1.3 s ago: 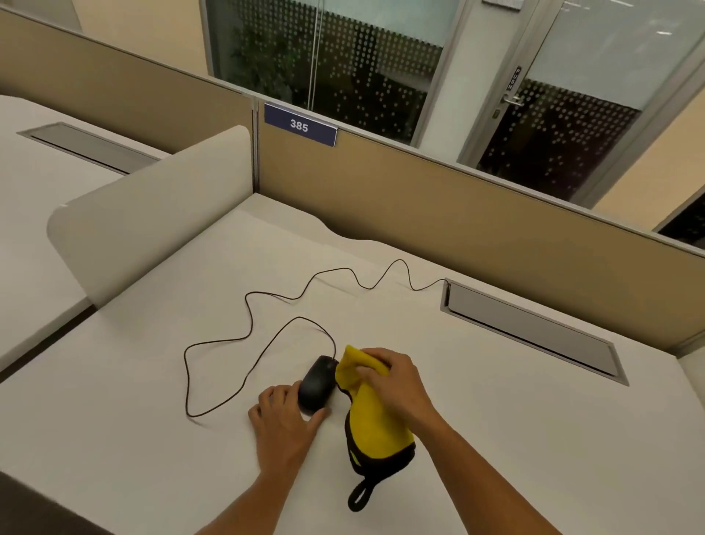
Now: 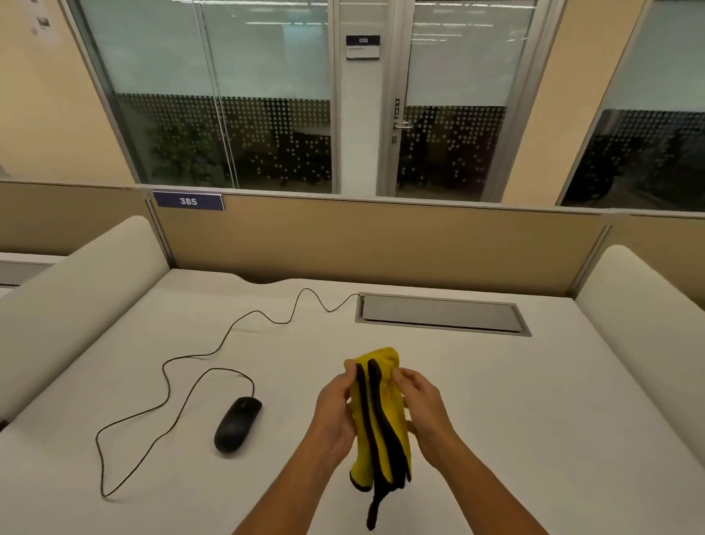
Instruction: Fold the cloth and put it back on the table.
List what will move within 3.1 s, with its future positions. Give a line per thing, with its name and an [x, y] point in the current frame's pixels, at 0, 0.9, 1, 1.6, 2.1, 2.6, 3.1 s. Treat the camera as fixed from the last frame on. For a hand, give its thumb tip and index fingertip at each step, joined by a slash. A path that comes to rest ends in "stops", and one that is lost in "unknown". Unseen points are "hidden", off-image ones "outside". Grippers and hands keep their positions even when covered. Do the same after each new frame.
yellow cloth with black trim: [379, 421] [445, 413] [459, 411] [502, 405] [536, 397] [523, 362] [517, 366]
left hand: [353, 364]/[371, 372] [406, 343]/[404, 351] [414, 346]/[412, 358] [465, 355]/[458, 351] [521, 388]/[486, 348] [511, 362]/[486, 334] [510, 375]/[484, 339]
right hand: [392, 367]/[388, 371] [491, 392]/[479, 388] [499, 384]/[487, 382] [549, 382]/[551, 382] [565, 383]/[559, 359] [550, 353]/[546, 333] [542, 356]/[538, 343]

